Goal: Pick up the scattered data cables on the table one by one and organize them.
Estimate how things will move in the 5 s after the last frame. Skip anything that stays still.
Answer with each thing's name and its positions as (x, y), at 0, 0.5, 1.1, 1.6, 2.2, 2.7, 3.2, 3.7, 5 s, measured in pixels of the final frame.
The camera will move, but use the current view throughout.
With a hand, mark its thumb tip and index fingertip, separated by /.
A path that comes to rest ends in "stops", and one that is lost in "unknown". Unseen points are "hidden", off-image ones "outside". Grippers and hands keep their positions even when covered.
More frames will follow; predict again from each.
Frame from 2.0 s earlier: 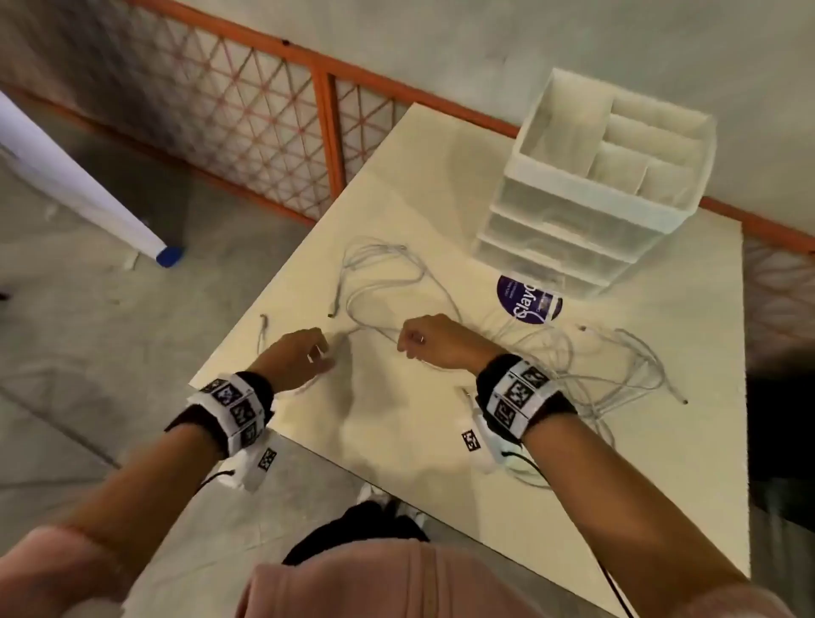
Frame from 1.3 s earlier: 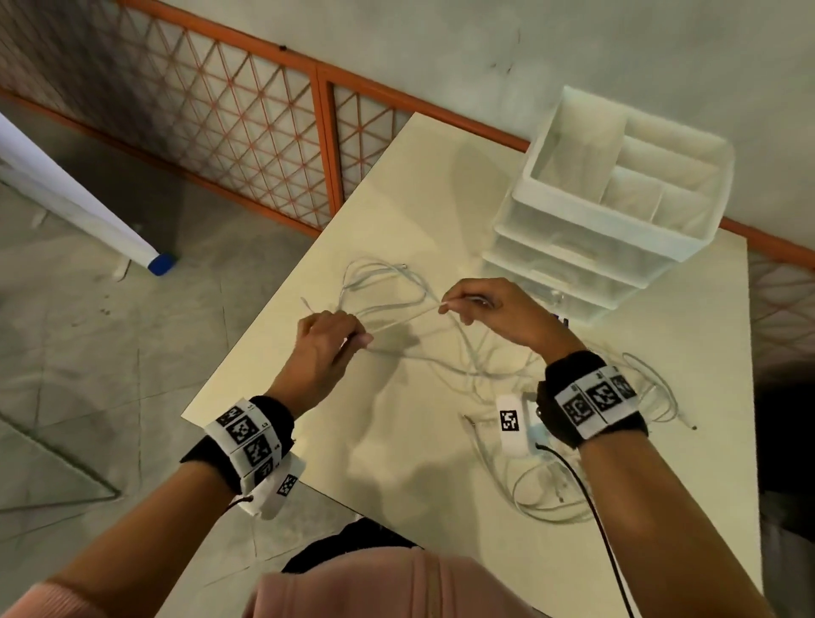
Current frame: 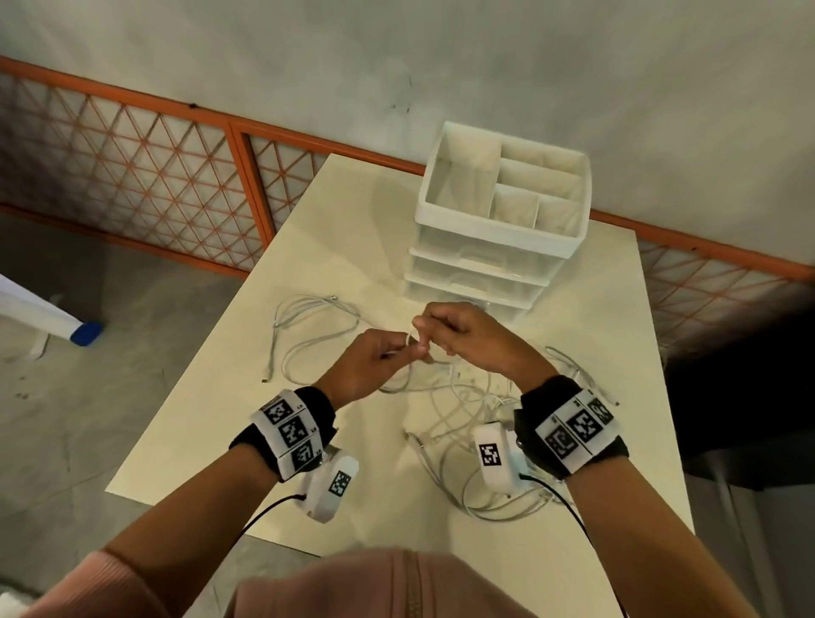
bunch of white data cables: (427, 361) (408, 318) (453, 264) (386, 322) (326, 388) (264, 389) (288, 377) (346, 329) (343, 339)
left hand: (431, 347)/(428, 359) (336, 316)/(337, 326) (423, 253)/(432, 274) (317, 227)/(323, 262) (253, 330)/(260, 294) (191, 386)/(223, 380) (233, 354)/(245, 347) (350, 305)/(349, 299) (262, 273)/(259, 285)
right hand: (414, 318)/(422, 344) (490, 317)/(489, 335) (430, 220)/(430, 237) (518, 332)/(515, 352) (397, 408)/(396, 419) (295, 349)/(283, 355) (303, 322)/(301, 324) (347, 272)/(350, 276) (503, 325)/(498, 343)

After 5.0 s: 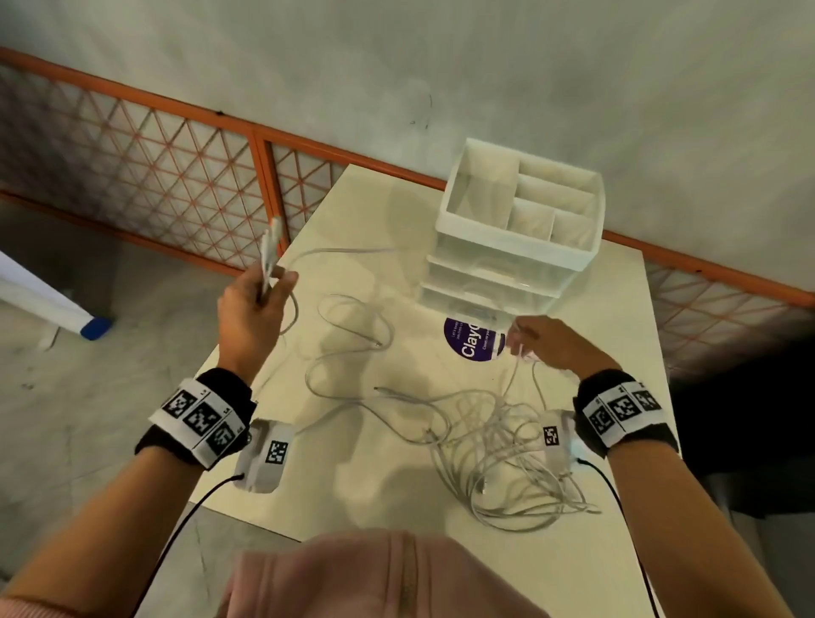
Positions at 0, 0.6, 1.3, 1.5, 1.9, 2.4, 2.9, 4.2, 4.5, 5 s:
bunch of white data cables: (363, 338) (339, 354) (320, 389) (334, 387) (340, 387) (365, 383) (404, 371) (432, 375) (454, 361) (485, 239)
left hand: (293, 270)/(288, 281) (282, 329)/(276, 330) (270, 316)/(277, 339) (290, 319)/(291, 338) (305, 315)/(302, 332) (365, 315)/(353, 304) (401, 288)/(416, 306) (419, 319)/(398, 296) (397, 239)/(391, 264) (399, 296)/(389, 309)
right hand: (516, 333)/(511, 349) (423, 337)/(400, 332) (367, 338)/(373, 340) (374, 346)/(377, 334) (365, 343)/(379, 340) (380, 312)/(390, 311) (426, 264)/(427, 272) (417, 288)/(435, 299) (436, 313)/(451, 317) (548, 206)/(545, 234)

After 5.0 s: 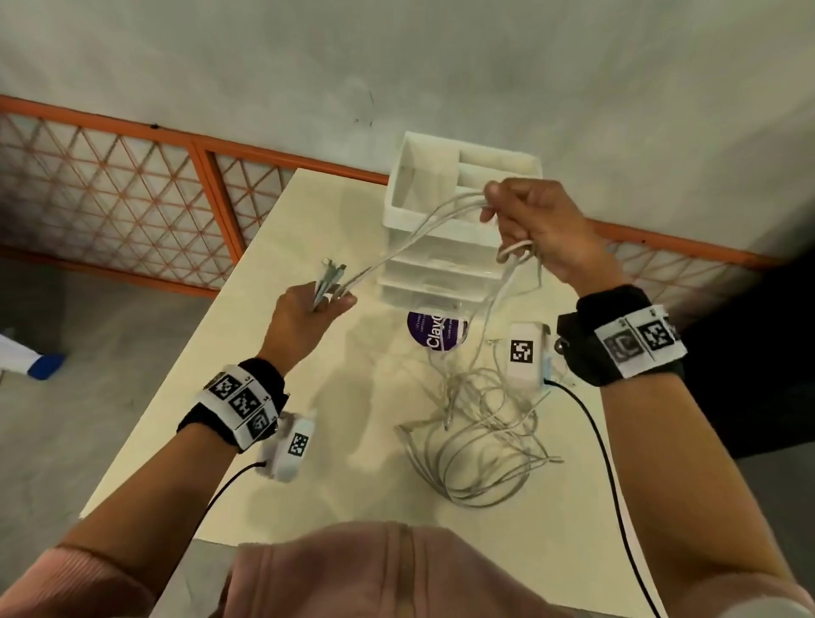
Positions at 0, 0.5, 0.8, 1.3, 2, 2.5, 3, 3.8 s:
bunch of white data cables: (427, 229) (412, 258) (426, 261) (422, 235) (428, 255) (412, 234) (341, 288) (310, 299)
left hand: (352, 294)/(343, 309) (394, 260)/(363, 199) (426, 271)/(413, 265) (357, 177)/(350, 187) (430, 260)/(432, 250) (351, 209)/(346, 224) (304, 259)/(280, 274) (297, 295)/(256, 274)
right hand: (479, 190)/(480, 218) (439, 262)/(438, 275) (427, 260)/(420, 270) (462, 291)/(476, 328) (440, 234)/(446, 263) (470, 348)/(471, 364) (418, 311)/(413, 321) (506, 331)/(502, 321)

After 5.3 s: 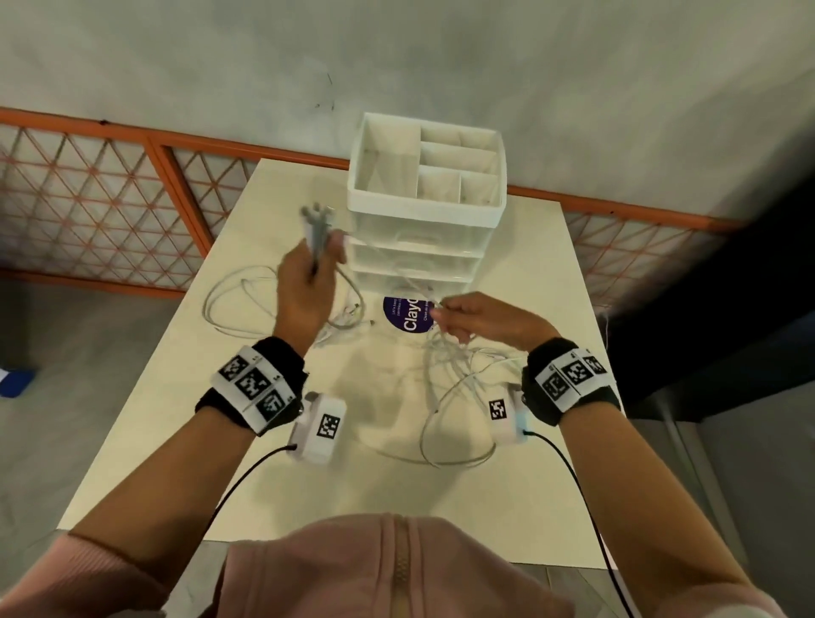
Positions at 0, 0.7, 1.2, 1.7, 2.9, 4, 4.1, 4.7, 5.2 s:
bunch of white data cables: (337, 299) (382, 278) (322, 275) (306, 286) (302, 292) (380, 297) (388, 293) (319, 315) (369, 284)
left hand: (338, 235)/(346, 265) (397, 278)/(393, 289) (329, 228)/(325, 240) (300, 223)/(306, 241) (312, 271)/(309, 273) (415, 307)/(410, 306) (412, 296)/(408, 318) (311, 239)/(303, 284) (383, 274)/(382, 300)
right hand: (430, 310)/(444, 331) (408, 296)/(407, 298) (442, 291)/(440, 265) (497, 353)/(507, 330) (401, 281)/(391, 255) (433, 286)/(428, 288) (416, 268)/(411, 270) (461, 340)/(464, 351) (437, 290)/(436, 308)

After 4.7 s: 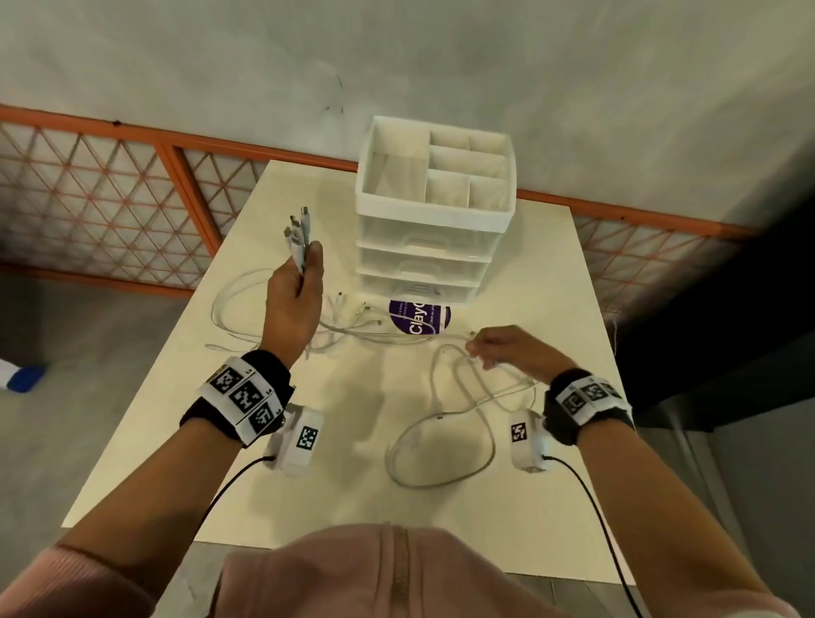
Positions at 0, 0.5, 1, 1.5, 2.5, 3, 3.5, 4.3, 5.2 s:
bunch of white data cables: (325, 319) (375, 289) (328, 304) (360, 300) (313, 314) (391, 300) (404, 305) stops
left hand: (318, 243)/(309, 288) (390, 279)/(388, 305) (318, 269)/(294, 283) (368, 268)/(371, 287) (357, 313)/(352, 305) (419, 297)/(410, 307) (422, 283)/(418, 320) (416, 281)/(426, 323) (428, 283)/(439, 264)
right hand: (467, 346)/(471, 357) (444, 295)/(443, 314) (509, 269)/(502, 279) (425, 299)/(431, 306) (522, 384)/(523, 365) (461, 295)/(459, 282) (426, 264)/(413, 254) (422, 267)/(410, 269) (409, 263)/(420, 258)

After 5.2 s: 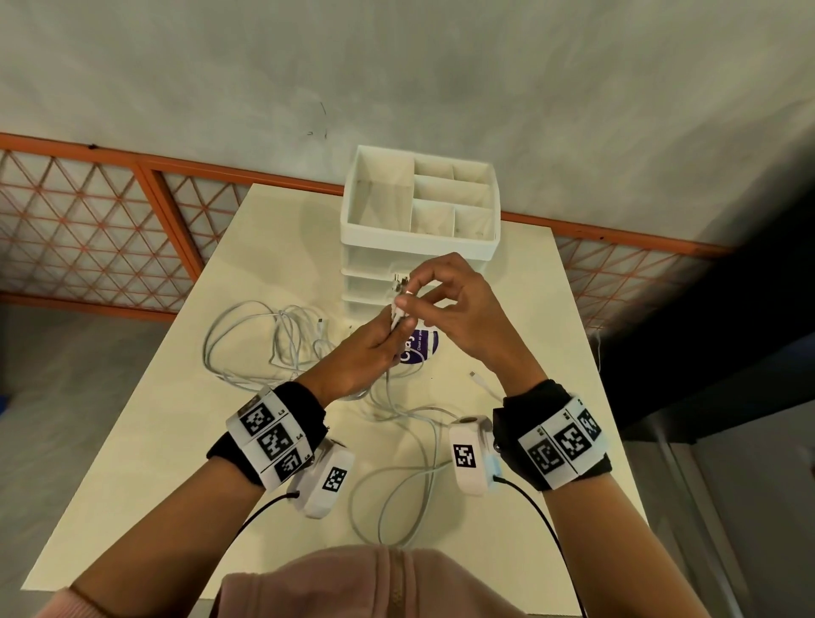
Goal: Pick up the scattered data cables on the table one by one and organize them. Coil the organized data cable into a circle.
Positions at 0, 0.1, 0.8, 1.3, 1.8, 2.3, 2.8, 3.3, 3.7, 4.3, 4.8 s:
bunch of white data cables: (391, 338) (392, 337) (380, 333) (366, 347) (417, 316) (415, 275) (423, 328) (424, 313) (409, 305) (393, 295) (406, 290)
left hand: (417, 317)/(427, 297) (414, 315)/(429, 313) (402, 278)/(398, 326) (342, 236)/(322, 286) (399, 317)/(377, 347) (345, 262)/(333, 292) (382, 358)/(364, 323) (401, 319)/(403, 320) (367, 296)/(363, 306) (362, 274)/(357, 286) (374, 266)/(375, 279)
right hand: (397, 299)/(408, 293) (406, 297)/(411, 295) (383, 334)/(396, 265) (386, 367)/(401, 376) (419, 351)/(432, 340) (461, 331)/(465, 337) (470, 307)/(488, 335) (449, 317)/(445, 307) (478, 316)/(483, 308) (452, 378)/(468, 360) (437, 314)/(433, 306)

